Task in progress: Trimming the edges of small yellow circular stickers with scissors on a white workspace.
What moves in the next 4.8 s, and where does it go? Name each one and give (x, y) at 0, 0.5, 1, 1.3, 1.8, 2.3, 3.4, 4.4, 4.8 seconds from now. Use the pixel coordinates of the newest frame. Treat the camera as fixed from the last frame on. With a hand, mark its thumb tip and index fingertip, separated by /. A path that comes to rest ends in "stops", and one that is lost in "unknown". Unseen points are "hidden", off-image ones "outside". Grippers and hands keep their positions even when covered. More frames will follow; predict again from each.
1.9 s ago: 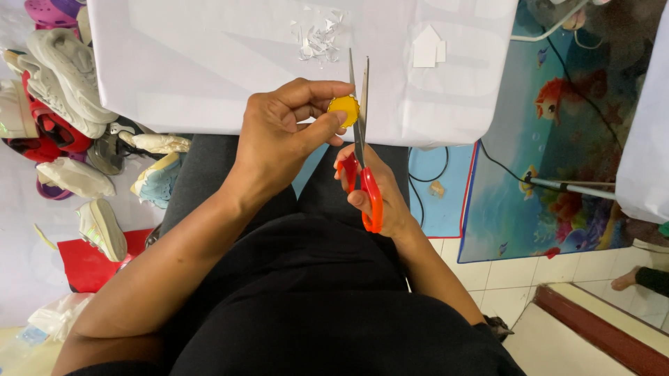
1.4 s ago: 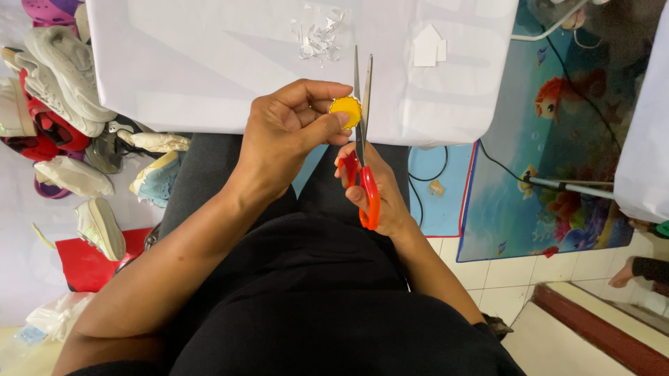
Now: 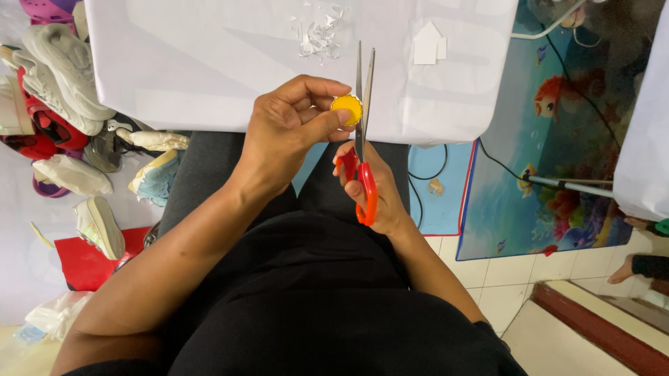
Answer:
yellow circular sticker: (346, 111) (342, 105) (342, 108) (344, 109) (346, 111) (350, 116) (352, 123) (342, 114) (343, 115)
left hand: (348, 114)/(347, 89) (344, 109)/(340, 91) (343, 110)/(345, 94) (343, 111)/(348, 94) (345, 113)/(346, 97) (352, 119)/(348, 103) (353, 126)/(348, 111) (341, 111)/(342, 100) (342, 114)/(343, 105)
right hand: (344, 184)/(332, 160) (357, 188)/(337, 164) (357, 191)/(338, 166) (356, 192)/(339, 168) (354, 189)/(341, 167) (356, 191)/(340, 168) (354, 190)/(338, 170) (356, 194)/(336, 170) (356, 196)/(335, 169)

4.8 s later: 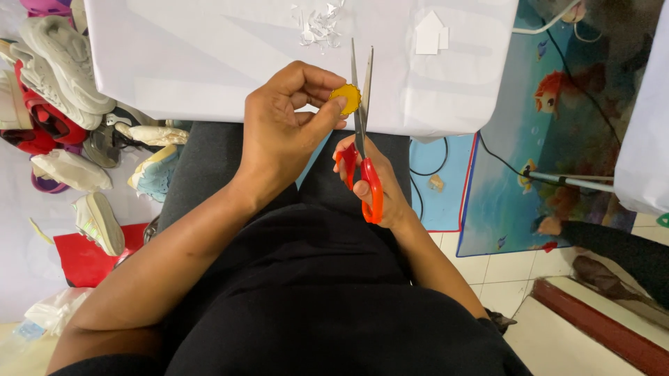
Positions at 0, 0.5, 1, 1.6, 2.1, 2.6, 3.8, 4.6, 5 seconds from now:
right hand: (359, 182)/(337, 157) (356, 183)/(336, 159) (353, 187)/(336, 162) (350, 196)/(336, 167) (351, 193)/(336, 167) (353, 193)/(336, 162) stops

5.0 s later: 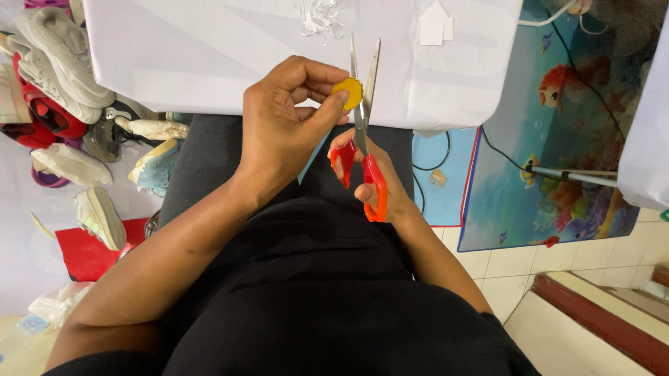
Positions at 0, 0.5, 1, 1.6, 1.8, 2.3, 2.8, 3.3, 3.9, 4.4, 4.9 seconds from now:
red-handled scissors: (361, 138) (360, 137) (358, 136) (356, 137) (358, 137) (360, 134) (363, 133) (360, 126) (354, 123) (356, 130) (357, 131)
yellow circular sticker: (347, 93) (346, 93) (345, 94) (343, 94) (343, 95) (345, 97) (350, 98) (344, 90) (337, 83) (338, 82) (341, 87)
left hand: (346, 91)/(347, 80) (346, 93)/(347, 83) (343, 92)/(345, 83) (343, 92)/(343, 83) (342, 93)/(344, 83) (348, 97)/(341, 87) (352, 100)/(341, 92) (349, 91)/(337, 81) (337, 84)/(335, 69) (338, 85)/(340, 65) (341, 90)/(345, 69)
right hand: (359, 190)/(333, 160) (358, 187)/(333, 160) (362, 185)/(332, 159) (359, 184)/(330, 159) (351, 185)/(334, 158) (349, 173)/(338, 153) (352, 171)/(341, 153) (346, 162)/(340, 158) (340, 154)/(340, 161) (356, 170)/(336, 153) (358, 171)/(337, 153)

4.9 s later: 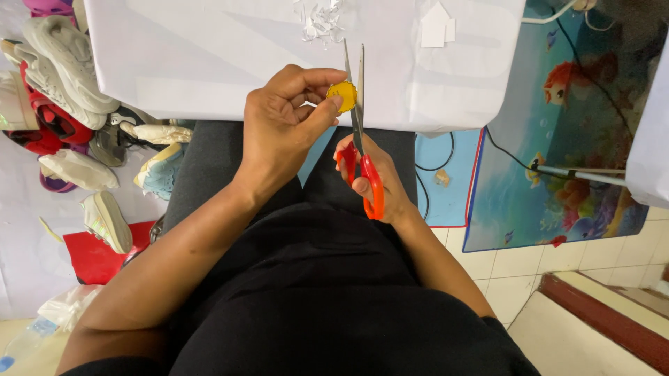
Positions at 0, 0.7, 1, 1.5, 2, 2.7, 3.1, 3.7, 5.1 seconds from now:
red-handled scissors: (358, 139) (358, 140) (356, 139) (353, 137) (355, 125) (356, 114) (345, 88) (312, 82) (322, 119)
yellow circular sticker: (341, 96) (341, 99) (339, 98) (336, 98) (343, 83) (349, 74) (336, 42) (291, 39) (301, 86)
left hand: (340, 99)/(345, 78) (340, 101)/(346, 81) (339, 101)/(344, 81) (335, 101)/(338, 82) (266, 81)/(264, 70) (264, 78)/(266, 72) (313, 45)/(321, 45) (292, 46)/(310, 54) (304, 86)/(311, 105)
right hand: (358, 180)/(338, 161) (359, 180)/(337, 162) (358, 179)/(337, 162) (353, 174)/(334, 165) (357, 147)/(335, 162) (360, 137)/(336, 157) (336, 107)/(334, 124) (300, 113)/(332, 124) (314, 148)/(312, 148)

